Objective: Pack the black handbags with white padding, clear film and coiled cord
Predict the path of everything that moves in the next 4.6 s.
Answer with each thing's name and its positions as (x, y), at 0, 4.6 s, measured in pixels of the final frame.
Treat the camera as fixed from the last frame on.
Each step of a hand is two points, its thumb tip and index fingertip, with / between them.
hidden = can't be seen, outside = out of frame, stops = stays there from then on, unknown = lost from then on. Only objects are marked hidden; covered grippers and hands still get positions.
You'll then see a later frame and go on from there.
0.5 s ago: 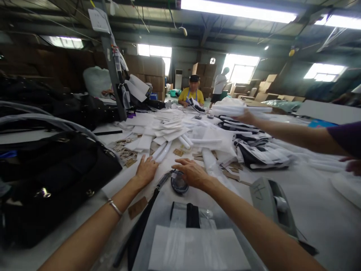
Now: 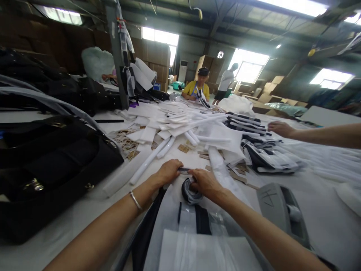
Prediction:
coiled gray cord: (191, 190) (180, 190)
long clear film sleeve: (225, 178) (231, 185)
left hand: (178, 173)/(183, 169) (171, 183)/(176, 178)
right hand: (193, 183)/(189, 175) (222, 176)/(222, 174)

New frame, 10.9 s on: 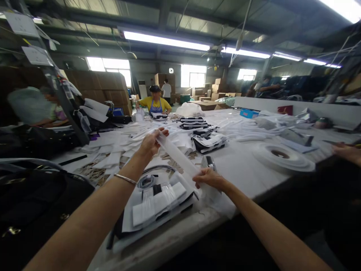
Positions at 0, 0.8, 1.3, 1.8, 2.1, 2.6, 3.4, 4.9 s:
long clear film sleeve: (189, 167) (189, 176) (190, 177) (172, 170) stops
left hand: (162, 130)/(163, 128) (173, 144)/(174, 145) (177, 149)/(175, 145) (135, 167)/(137, 166) (139, 234)/(141, 208) (140, 230)/(140, 226) (137, 180)/(142, 180) (140, 182)/(141, 180)

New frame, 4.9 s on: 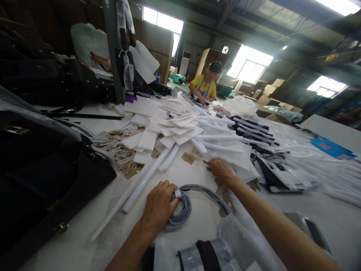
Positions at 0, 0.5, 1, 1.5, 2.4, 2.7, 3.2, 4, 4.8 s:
coiled gray cord: (178, 209) (178, 207) (178, 204) (178, 206) (174, 210) (173, 212) (174, 221) (174, 225) (175, 225)
small brown cardboard strip: (208, 163) (217, 158) (184, 218) (185, 220) (175, 192) (170, 184) (172, 191) hidden hidden
left hand: (176, 197)/(178, 193) (176, 196)/(176, 191) (176, 194)/(176, 189) (176, 195)/(178, 189) (171, 180)/(174, 188) (175, 187)/(175, 184) (174, 192)/(173, 195) (177, 201)/(176, 200) (176, 206)/(175, 195)
right hand: (211, 164)/(211, 167) (215, 153)/(217, 155) (190, 231)/(193, 221) (185, 225)/(185, 230) (180, 200)/(175, 202) (180, 201)/(172, 195) (178, 203)/(172, 204) (178, 209)/(181, 194) (177, 203)/(180, 200)

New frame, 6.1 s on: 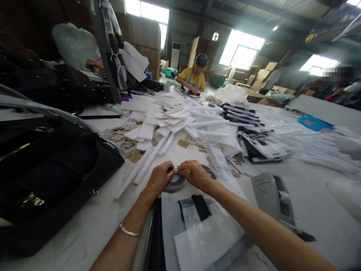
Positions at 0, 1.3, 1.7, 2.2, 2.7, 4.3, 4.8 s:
coiled gray cord: (175, 181) (173, 178) (176, 178) (176, 181) (176, 181) hidden (173, 163)
long clear film sleeve: (227, 177) (227, 177) (227, 177) (227, 177) (227, 177) (227, 177) (259, 208)
right hand: (182, 172)/(179, 173) (322, 269)/outside (190, 177)/(194, 173) (175, 169)/(180, 166) (176, 170)/(175, 167) outside outside

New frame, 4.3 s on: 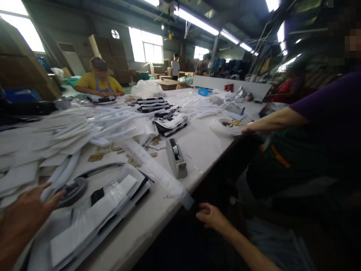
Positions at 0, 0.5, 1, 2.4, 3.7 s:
long clear film sleeve: (158, 173) (155, 174) (162, 179) (157, 177) (146, 164)
right hand: (195, 216)/(197, 208) (192, 204)/(189, 203) (190, 198)/(189, 201) (187, 194)/(183, 190) (279, 116)/(273, 120)

